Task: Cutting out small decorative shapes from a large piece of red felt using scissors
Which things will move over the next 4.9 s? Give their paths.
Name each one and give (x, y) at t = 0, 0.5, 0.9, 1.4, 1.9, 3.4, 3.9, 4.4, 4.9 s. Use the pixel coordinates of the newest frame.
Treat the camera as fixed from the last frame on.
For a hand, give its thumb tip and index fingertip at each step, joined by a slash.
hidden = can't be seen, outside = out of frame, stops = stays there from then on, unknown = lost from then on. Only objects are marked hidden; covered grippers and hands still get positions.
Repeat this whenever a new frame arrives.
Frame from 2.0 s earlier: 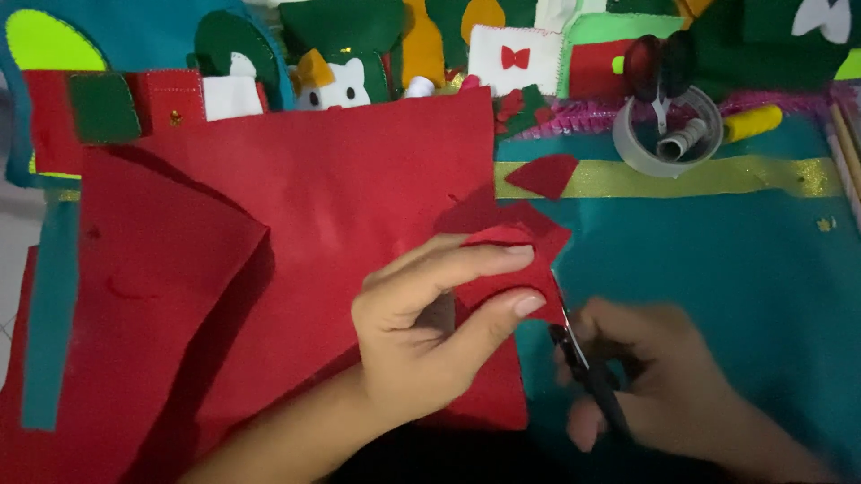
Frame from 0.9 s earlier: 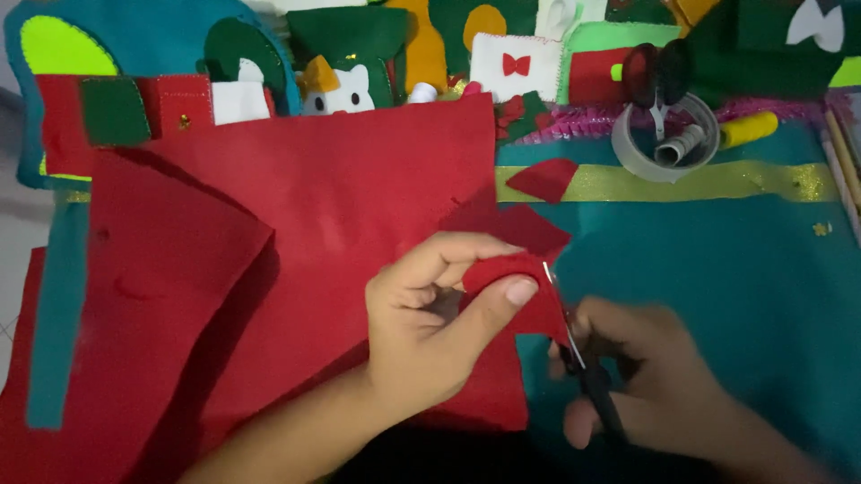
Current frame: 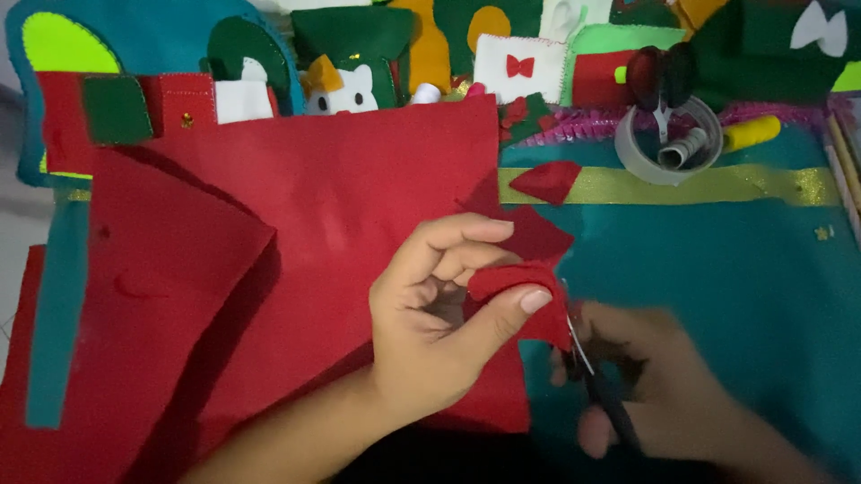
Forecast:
black-handled scissors: (587, 370) (587, 370) (581, 367) (585, 366) (585, 367) (645, 235) (620, 258) (619, 240) (619, 240)
small rounded red felt cutout: (521, 297) (524, 302) (518, 302) (516, 300) (516, 307) (455, 221) (379, 194) (382, 184) (390, 189)
left hand: (537, 294)/(508, 233) (548, 306)/(515, 236) (542, 301)/(508, 229) (541, 300)/(505, 221) (550, 313)/(511, 215) (467, 231)/(441, 165) (384, 213)/(351, 159) (392, 202)/(350, 157) (403, 201)/(353, 153)
right hand: (573, 428)/(560, 374) (572, 440)/(554, 369) (561, 431)/(560, 376) (560, 436)/(566, 376) (568, 434)/(565, 379) (618, 278)/(657, 204) (601, 297)/(594, 231) (514, 261)/(504, 259) (534, 312)/(517, 297)

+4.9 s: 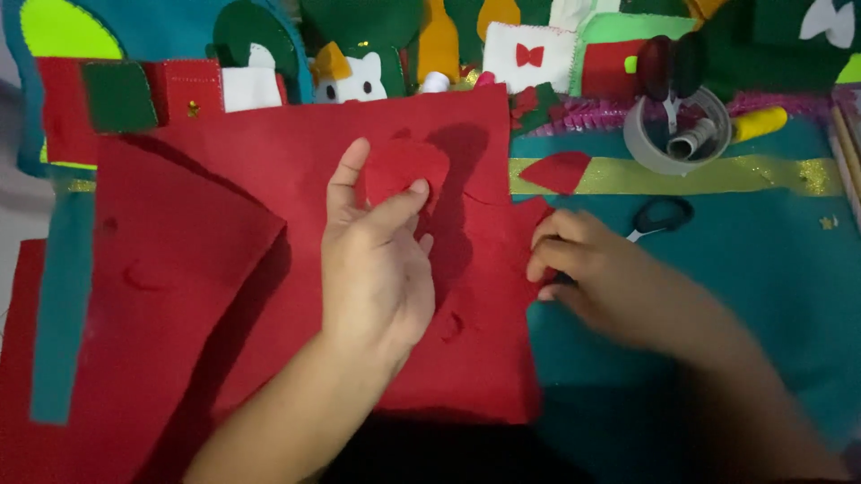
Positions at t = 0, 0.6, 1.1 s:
right hand: (547, 301)/(528, 287) (482, 246)/(480, 253) (467, 258)/(453, 264)

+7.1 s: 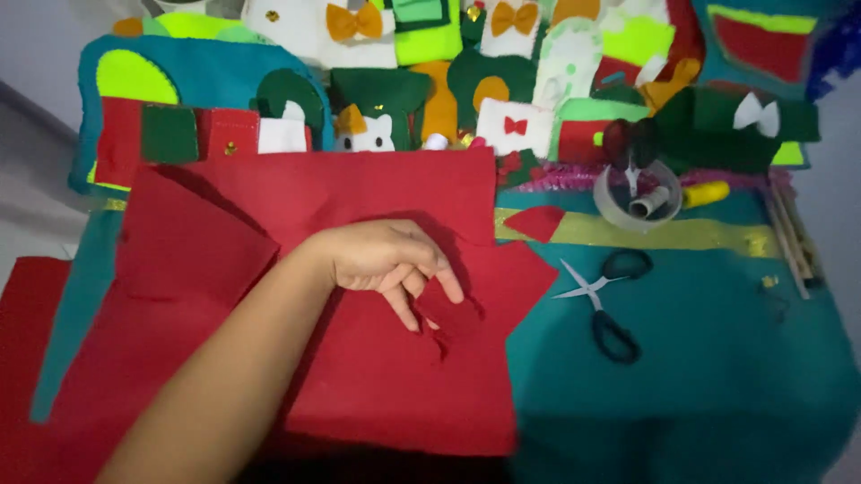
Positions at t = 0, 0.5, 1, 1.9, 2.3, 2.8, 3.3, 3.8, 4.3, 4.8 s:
small rounded red felt cutout: (448, 309) (447, 313) (438, 315) (488, 277) (494, 268) (490, 260) (494, 249) (504, 265) (487, 245) (487, 258)
left hand: (441, 269)/(462, 294) (438, 271)/(459, 298) (440, 284)/(457, 299) (473, 268)/(488, 234) (474, 255)/(486, 215) (488, 275)/(501, 234) (479, 243)/(486, 220) (495, 270)/(501, 210) (487, 258)/(487, 210) (471, 260)/(486, 203)

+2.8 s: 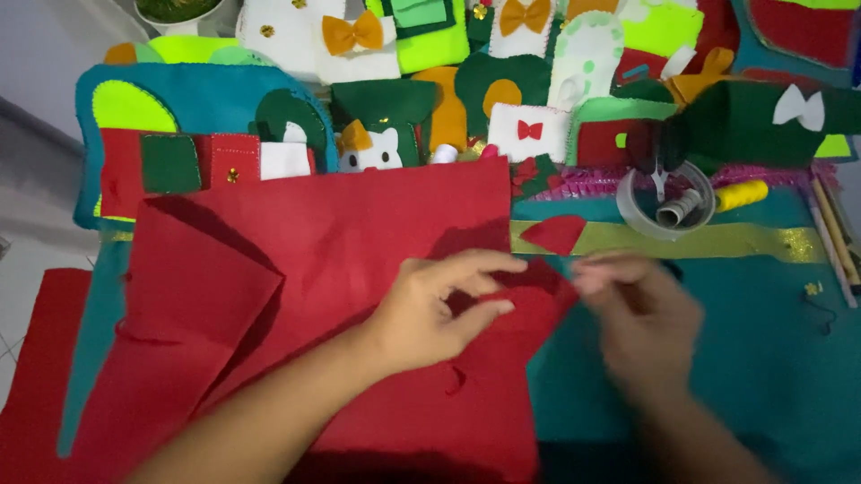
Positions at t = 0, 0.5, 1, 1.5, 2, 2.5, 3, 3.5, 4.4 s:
black-handled scissors: (670, 273) (670, 273) (670, 273) (670, 273) (670, 273) (670, 273) (670, 273) (670, 273) (648, 322)
small rounded red felt cutout: (509, 289) (513, 274) (523, 289) (505, 273) (506, 290) (528, 298) (531, 292) (530, 287) (463, 234)
left hand: (507, 304)/(520, 262) (497, 269)/(502, 243) (515, 297)/(518, 231) (506, 288)/(504, 234) (488, 287)/(502, 235) (518, 312)/(524, 284) (507, 280)/(519, 283) (510, 295)/(509, 266) (451, 231)/(454, 215)
right hand: (589, 279)/(581, 273) (571, 294)/(591, 249) (563, 285)/(576, 273) (546, 298)/(534, 297) (598, 292)/(599, 266) (550, 309)/(555, 293) (589, 297)/(568, 279) (580, 291)/(563, 275) (661, 362)/(679, 337)

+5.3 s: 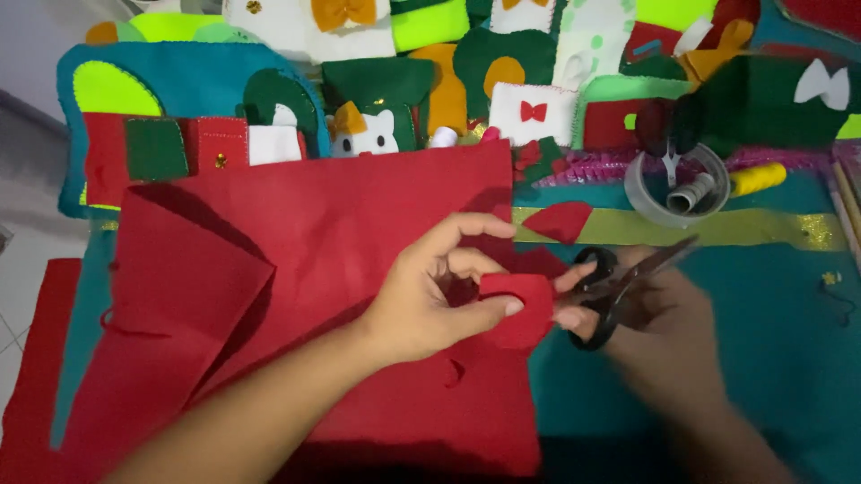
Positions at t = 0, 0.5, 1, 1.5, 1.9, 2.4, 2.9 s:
black-handled scissors: (613, 288) (631, 277) (568, 299) (539, 330) stops
small rounded red felt cutout: (517, 308) (534, 272) (497, 257) (492, 263) (490, 261) (495, 267) (496, 268)
left hand: (520, 308)/(517, 237) (523, 298)/(540, 284) (504, 282)/(516, 258) (512, 293)/(514, 274) (514, 295)/(514, 271) (511, 296)/(517, 276) (515, 299)/(518, 279)
right hand: (559, 316)/(569, 283) (560, 294)/(595, 258) (537, 332)/(524, 317) (506, 364)/(507, 337) (499, 363)/(504, 343) (500, 361)/(506, 344) (504, 367)/(507, 346)

